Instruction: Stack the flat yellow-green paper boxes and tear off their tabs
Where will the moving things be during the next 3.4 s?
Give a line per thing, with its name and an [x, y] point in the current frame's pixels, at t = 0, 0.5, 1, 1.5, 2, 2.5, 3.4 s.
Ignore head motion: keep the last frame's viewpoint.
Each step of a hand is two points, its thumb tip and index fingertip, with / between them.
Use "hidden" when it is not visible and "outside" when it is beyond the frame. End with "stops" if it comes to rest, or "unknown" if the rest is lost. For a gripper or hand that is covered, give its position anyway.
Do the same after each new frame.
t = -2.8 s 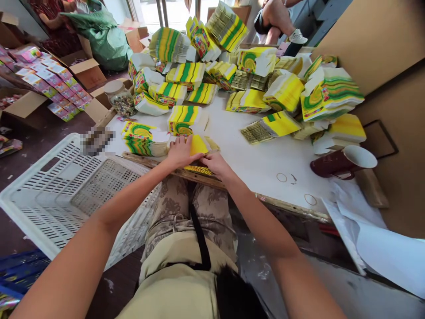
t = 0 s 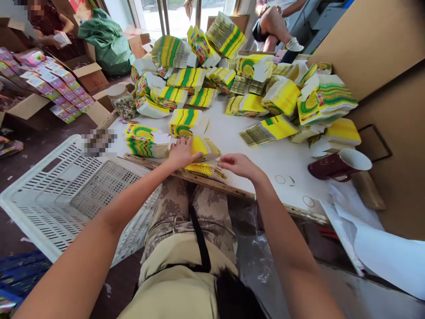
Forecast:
right hand: [218, 165]/[216, 164] [218, 158]/[216, 159] [208, 155]/[207, 159] [209, 157]/[210, 162] [220, 172]/[219, 178] [218, 157]/[215, 157] [203, 154]/[206, 161]

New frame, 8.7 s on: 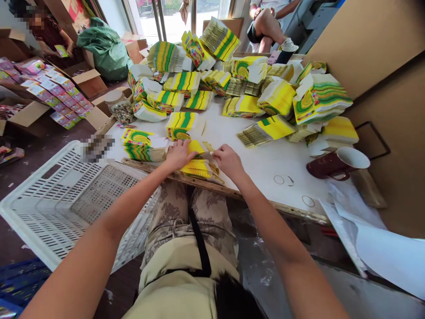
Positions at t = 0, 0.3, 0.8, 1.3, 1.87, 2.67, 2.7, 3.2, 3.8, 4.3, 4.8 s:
right hand: [215, 155]/[211, 156] [214, 156]/[211, 159] [212, 154]/[212, 153] [200, 153]/[198, 157] [213, 160]/[209, 162] [214, 156]/[212, 157] [214, 156]/[211, 157] [209, 151]/[213, 152] [200, 154]/[202, 158] [211, 165]/[210, 172] [215, 155]/[211, 154]

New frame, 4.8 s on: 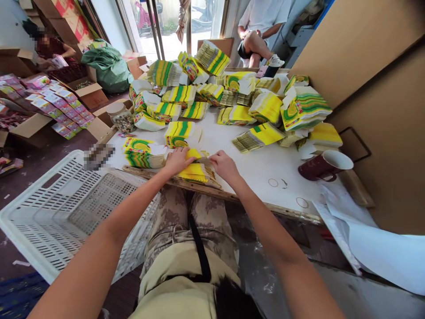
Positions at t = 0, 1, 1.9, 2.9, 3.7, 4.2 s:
right hand: [213, 160]/[209, 159] [196, 156]/[195, 159] [212, 171]/[209, 175] [207, 154]/[210, 156] [210, 158]/[207, 158] [213, 157]/[210, 156]

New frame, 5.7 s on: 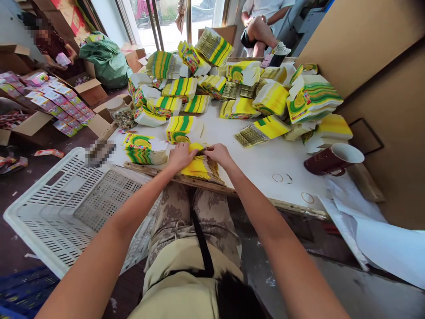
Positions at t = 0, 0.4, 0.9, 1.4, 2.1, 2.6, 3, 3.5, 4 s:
right hand: [204, 152]/[205, 155] [213, 158]/[207, 161] [213, 150]/[209, 149] [214, 153]/[211, 156] [205, 150]/[205, 152] [209, 152]/[206, 152] [212, 164]/[206, 167] [214, 149]/[212, 152] [213, 150]/[211, 151]

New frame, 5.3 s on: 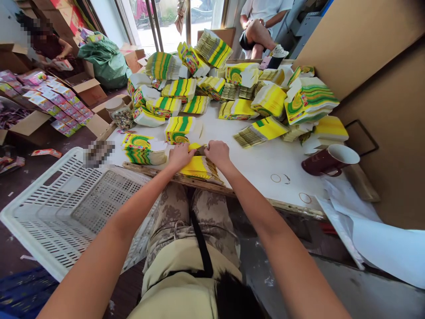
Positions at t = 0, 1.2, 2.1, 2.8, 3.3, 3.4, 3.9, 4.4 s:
right hand: [208, 148]/[210, 147] [213, 162]/[208, 164] [211, 150]/[208, 151] [207, 146]/[210, 145] [197, 148]/[196, 149] [196, 148]/[195, 150] [213, 155]/[208, 158] [212, 146]/[209, 145]

